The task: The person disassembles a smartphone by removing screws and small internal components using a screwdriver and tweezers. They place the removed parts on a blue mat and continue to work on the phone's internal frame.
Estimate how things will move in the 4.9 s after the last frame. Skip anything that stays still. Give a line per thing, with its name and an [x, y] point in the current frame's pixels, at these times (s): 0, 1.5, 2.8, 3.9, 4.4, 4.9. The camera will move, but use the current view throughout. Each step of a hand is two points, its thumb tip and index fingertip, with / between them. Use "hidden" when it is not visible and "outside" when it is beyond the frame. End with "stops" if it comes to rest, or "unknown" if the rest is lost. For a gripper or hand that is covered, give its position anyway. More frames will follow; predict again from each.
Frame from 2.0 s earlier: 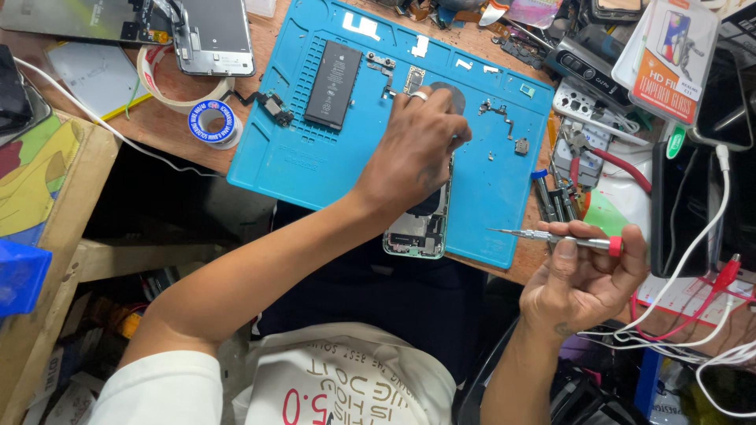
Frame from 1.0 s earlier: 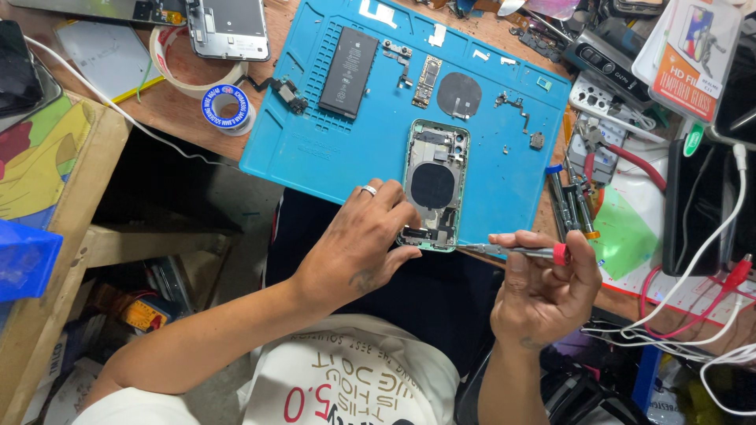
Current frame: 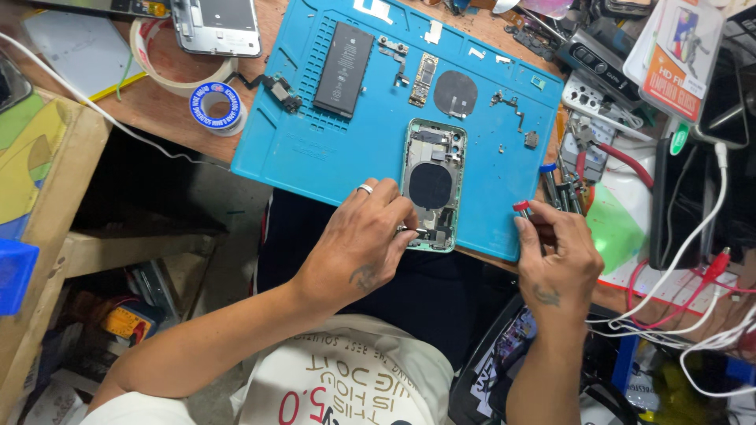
metal tweezers: hidden hidden [491, 264] [495, 252] stops
right hand: [520, 220]/[534, 203] [558, 250]/[570, 237] [464, 257]/[480, 252] [470, 251]/[486, 243] stops

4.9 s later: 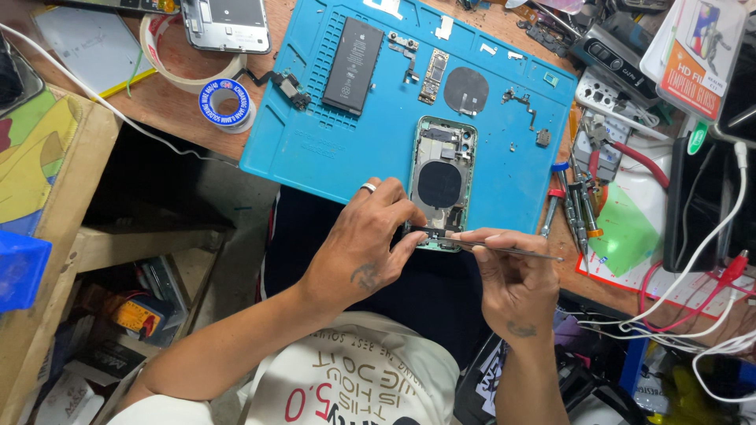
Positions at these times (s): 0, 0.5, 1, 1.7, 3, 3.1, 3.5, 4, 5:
metal tweezers: [504, 249] [519, 245] [540, 250] [576, 257] [576, 257] [577, 257] [577, 255] [579, 255] hidden
small black rectangular phone component: [429, 231] [425, 231] [419, 228] [422, 228] [509, 126] [510, 126] [509, 125] [502, 127] [502, 127]
left hand: [422, 239]/[419, 223] [420, 239]/[418, 224] [423, 232]/[420, 227] [423, 230]/[420, 225] [511, 108]/[512, 112] [502, 111]/[513, 111] [493, 106]/[502, 110] [489, 110]/[497, 115] [418, 264]/[412, 207]
right hand: [477, 249]/[494, 239] [489, 244]/[508, 236] [513, 247]/[536, 238] [553, 255]/[550, 244] [553, 255]/[552, 244] [555, 254]/[554, 243] [554, 253]/[553, 243] [554, 252]/[555, 242] [567, 245]/[585, 232]

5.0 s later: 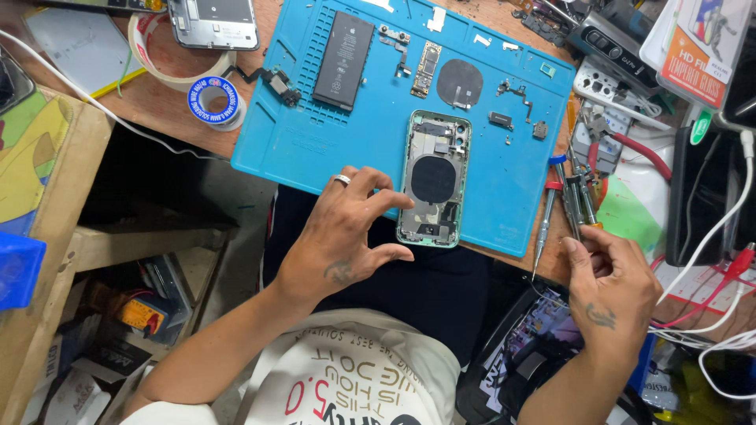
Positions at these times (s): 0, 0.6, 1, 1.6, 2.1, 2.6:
left hand: [411, 260]/[405, 204] [407, 254]/[404, 206] [408, 253]/[405, 208] [408, 254]/[397, 225] [394, 256]/[388, 226] [398, 257]/[386, 229]
right hand: [568, 242]/[587, 228] [558, 232]/[580, 236] [561, 242]/[576, 246] [557, 243]/[571, 240] [564, 237]/[575, 236] [538, 231]/[557, 219]

